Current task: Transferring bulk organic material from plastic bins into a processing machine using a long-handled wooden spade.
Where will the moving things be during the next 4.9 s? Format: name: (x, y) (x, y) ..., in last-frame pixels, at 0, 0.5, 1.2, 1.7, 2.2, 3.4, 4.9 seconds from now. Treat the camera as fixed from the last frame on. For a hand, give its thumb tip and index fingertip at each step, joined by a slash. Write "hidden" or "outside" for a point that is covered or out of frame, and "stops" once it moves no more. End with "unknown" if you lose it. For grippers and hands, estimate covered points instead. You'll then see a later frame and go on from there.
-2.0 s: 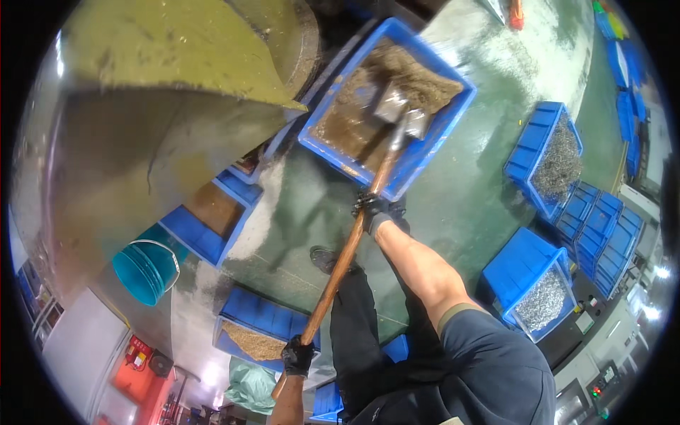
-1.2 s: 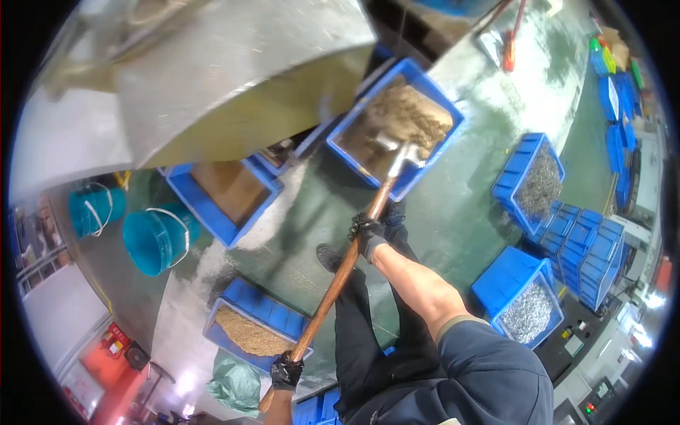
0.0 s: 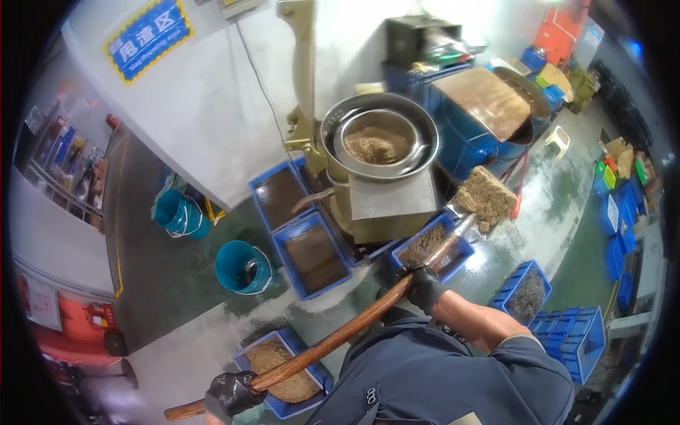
long wooden-handled spade: (377, 309) (338, 250) (344, 258) (366, 274) (355, 315) (385, 291) (390, 296)
left hand: (267, 395)/(260, 386) (271, 400)/(262, 396) (329, 389)/(323, 389) (301, 382)/(296, 379) (273, 351)/(274, 343) (365, 331)/(368, 306) (312, 362)/(310, 358)
right hand: (406, 263)/(404, 268) (343, 204)/(343, 209) (340, 216)/(342, 219) (375, 245)/(359, 241) (387, 285)/(380, 285) (390, 274)/(381, 273) (402, 275)/(402, 275)

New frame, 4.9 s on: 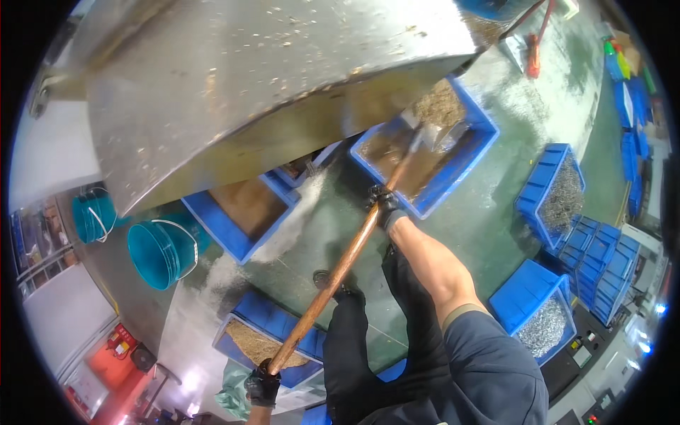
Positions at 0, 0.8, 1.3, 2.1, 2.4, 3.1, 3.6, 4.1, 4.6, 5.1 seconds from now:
long wooden-handled spade: (359, 238) outside outside (163, 417) (167, 380) (283, 362) (335, 354) (406, 256) (403, 232) (361, 265)
left hand: (275, 372)/(270, 365) outside outside outside outside outside outside (347, 414)/(324, 405) (370, 356)/(359, 354) (285, 413)/(270, 412)
right hand: (375, 188)/(374, 190) (340, 351)/(341, 360) (239, 369)/(240, 373) (58, 221)/(67, 266) (86, 263)/(89, 279) (252, 407)/(229, 380) (356, 279)/(354, 279) (409, 194)/(405, 198) (409, 173)/(407, 179) (366, 230)/(358, 235)

